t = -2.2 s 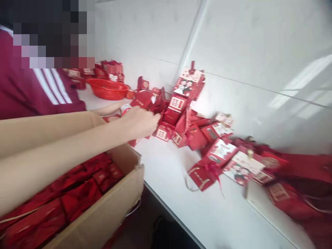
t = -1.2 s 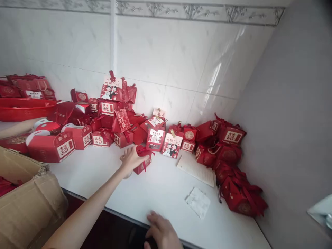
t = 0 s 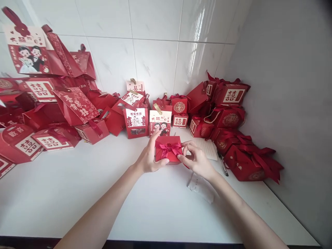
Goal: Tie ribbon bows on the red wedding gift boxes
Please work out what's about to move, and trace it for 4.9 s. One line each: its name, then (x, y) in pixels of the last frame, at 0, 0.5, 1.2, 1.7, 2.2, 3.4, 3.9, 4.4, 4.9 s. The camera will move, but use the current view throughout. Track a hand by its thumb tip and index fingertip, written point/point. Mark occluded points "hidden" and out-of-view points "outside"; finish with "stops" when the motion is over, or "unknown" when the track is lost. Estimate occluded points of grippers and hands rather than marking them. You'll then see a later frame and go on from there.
left hand: (168, 160)/(162, 131) (171, 158)/(163, 129) (170, 150)/(164, 138) (169, 149)/(162, 137) (169, 148)/(161, 138) (169, 151)/(164, 138) (167, 147)/(160, 137) stops
right hand: (178, 154)/(184, 157) (179, 159)/(186, 162) (177, 163)/(186, 165) (179, 166)/(187, 168) (176, 159)/(186, 166) (172, 166)/(188, 173) (168, 166)/(168, 178) (172, 177)/(178, 188) (159, 166)/(160, 174)

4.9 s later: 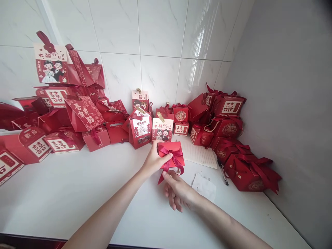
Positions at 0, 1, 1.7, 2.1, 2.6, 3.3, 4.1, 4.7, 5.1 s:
small red gift box with satin ribbon bow: (171, 154) (172, 156) (176, 160) (177, 158) stops
left hand: (171, 153)/(165, 143) (173, 156)/(167, 145) (177, 162)/(172, 147) (171, 153)/(167, 151) (167, 151)/(166, 157) (165, 151)/(164, 157) (168, 152)/(165, 141) stops
right hand: (161, 171)/(162, 180) (187, 153)/(185, 174) (183, 155)/(185, 163) (185, 153)/(186, 159) (188, 150)/(189, 157) (188, 151)/(189, 159) (187, 151)/(189, 155) (187, 154)/(189, 158) (188, 155)/(189, 159)

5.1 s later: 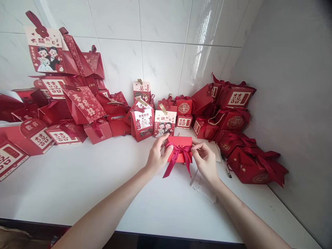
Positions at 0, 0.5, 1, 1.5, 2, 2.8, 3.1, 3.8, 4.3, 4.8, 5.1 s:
small red gift box with satin ribbon bow: (179, 149) (177, 148) (177, 150) (177, 151) (175, 149) (174, 148) (173, 147) (176, 149) stops
left hand: (171, 146)/(170, 135) (173, 146)/(168, 134) (176, 151)/(173, 137) (175, 151)/(178, 151) (174, 150)/(176, 148) (174, 149)/(176, 149) (173, 149)/(174, 148) (169, 143)/(163, 143) (170, 145)/(166, 150) (170, 146)/(167, 151) (168, 144)/(166, 149)
right hand: (192, 148)/(193, 152) (191, 146)/(192, 149) (186, 148)/(189, 153) (187, 147)/(190, 152) (182, 155)/(186, 160) (188, 160)/(193, 163) (186, 155)/(190, 162) (185, 148)/(188, 155) (187, 146)/(191, 151) stops

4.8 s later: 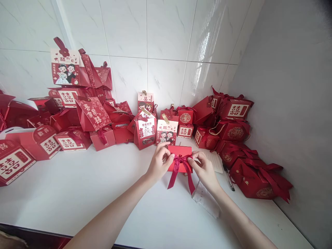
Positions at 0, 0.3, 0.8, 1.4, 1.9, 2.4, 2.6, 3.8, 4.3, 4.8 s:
left hand: (172, 155)/(169, 160) (170, 153)/(168, 158) (169, 152)/(167, 158) (169, 150)/(167, 155) (175, 159)/(170, 146) (173, 158)/(173, 146) (173, 162)/(174, 144) (169, 166)/(172, 142) (171, 153)/(167, 146) (170, 152)/(166, 159)
right hand: (189, 157)/(192, 163) (190, 156)/(192, 162) (191, 155)/(194, 163) (192, 153)/(191, 160) (186, 158)/(188, 148) (186, 160)/(188, 146) (186, 160)/(188, 145) (183, 170)/(190, 142) (181, 172)/(190, 144) (192, 154)/(193, 163)

